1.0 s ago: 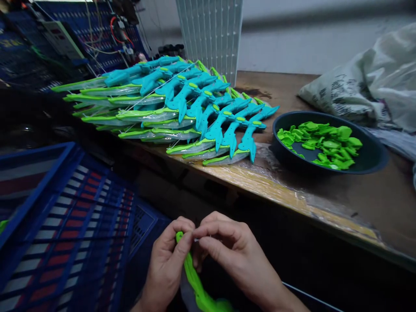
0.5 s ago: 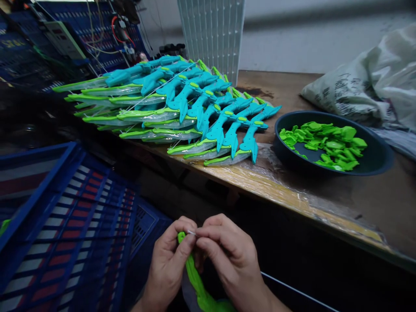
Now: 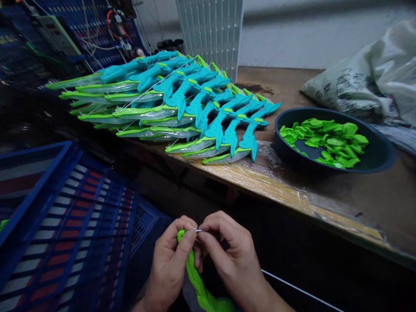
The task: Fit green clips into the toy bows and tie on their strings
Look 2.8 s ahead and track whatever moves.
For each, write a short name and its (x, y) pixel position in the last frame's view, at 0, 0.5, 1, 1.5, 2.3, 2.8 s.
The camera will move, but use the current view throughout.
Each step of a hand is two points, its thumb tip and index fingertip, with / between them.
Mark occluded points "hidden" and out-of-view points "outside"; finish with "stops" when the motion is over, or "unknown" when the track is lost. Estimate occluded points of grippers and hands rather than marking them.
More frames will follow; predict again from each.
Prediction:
teal and green toy bow: (208, 300) (211, 301) (208, 301) (210, 300) outside outside
white bow string: (198, 231) (198, 232) (195, 232) (200, 235) (225, 246) (240, 259)
left hand: (192, 230)/(196, 240) (194, 228)/(198, 237) (195, 230)/(200, 242) (193, 229)/(196, 245) (191, 226)/(192, 245) (199, 230)/(198, 252)
right hand: (203, 231)/(199, 241) (205, 234)/(199, 240) (204, 238)/(190, 232) (211, 232)/(204, 243) (220, 240)/(217, 248) (242, 257)/(240, 268)

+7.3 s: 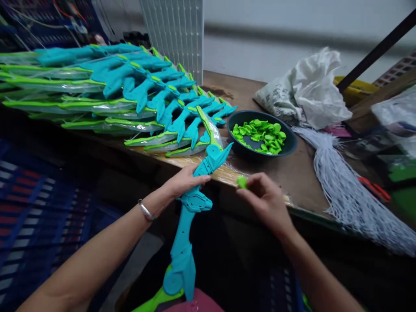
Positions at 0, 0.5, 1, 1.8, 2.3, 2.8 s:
teal and green toy bow: (194, 199) (192, 202) (192, 203) (197, 216) hidden hidden
green plastic clip: (242, 182) (199, 208) (199, 208) (202, 218) hidden hidden
left hand: (214, 179)/(205, 177) (194, 195)/(198, 183) (198, 209)/(200, 192) (200, 221)/(197, 203) unknown
right hand: (237, 189)/(246, 186) (201, 216)/(202, 210) (205, 214)/(199, 210) (196, 228)/(205, 215) (266, 179)/(262, 180) (243, 134)/(246, 135)

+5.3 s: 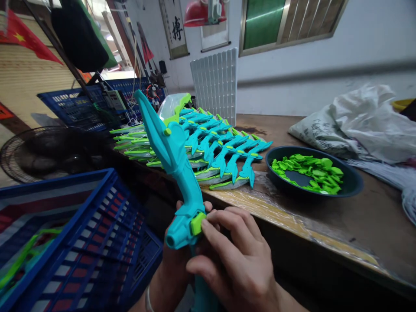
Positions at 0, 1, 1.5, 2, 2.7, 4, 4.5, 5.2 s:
teal and green toy bow: hidden (181, 234) (212, 231) (262, 282) outside (261, 278) (256, 281) (258, 280)
green plastic clip: (198, 224) (194, 228) hidden hidden outside (259, 269) (255, 275) (259, 274)
right hand: (192, 261)/(200, 223) (167, 271)/(193, 239) (214, 259)/(220, 257) (262, 293)/(265, 290) outside outside/(276, 300) (264, 282)/(255, 264) (260, 274)/(261, 271)

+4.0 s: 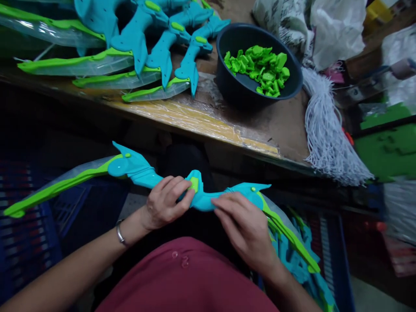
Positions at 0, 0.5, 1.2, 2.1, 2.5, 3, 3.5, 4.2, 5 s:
green plastic clip: (194, 184) (190, 190) (193, 188) (189, 192) (196, 191) (193, 192) (193, 196) (194, 191) (196, 191)
left hand: (188, 190)/(194, 191) (180, 197)/(188, 194) (185, 197)/(190, 197) (180, 196)/(185, 197) (185, 197)/(192, 195) (181, 197)/(188, 194) (183, 197)/(189, 195) (187, 197)/(194, 198) (192, 199)/(201, 197)
right hand: (214, 215)/(205, 207) (197, 193)/(190, 181) (193, 188)/(195, 185) (193, 188)/(189, 183) (194, 184)/(196, 174) (194, 188)/(192, 184) (197, 189)/(196, 191) (190, 187)/(196, 172) (191, 189)/(201, 175)

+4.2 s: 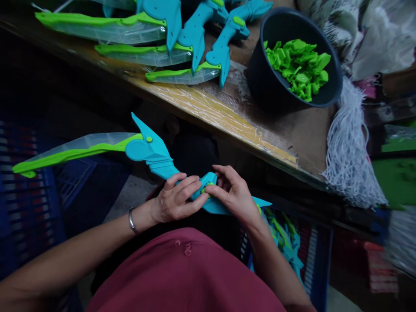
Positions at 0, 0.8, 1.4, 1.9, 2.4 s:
teal and green toy bow: (205, 192) (207, 189) (209, 189) (209, 185) (196, 197)
green plastic clip: (207, 188) (209, 189) (210, 192) (209, 185) (196, 183)
left hand: (200, 193)/(208, 195) (204, 196)/(214, 195) (203, 199)/(211, 197) (201, 188)/(207, 190) (176, 195)/(198, 188)
right hand: (205, 184)/(211, 168) (207, 186)/(216, 172) (209, 185)/(211, 173) (205, 178)/(209, 170) (265, 171)/(247, 165)

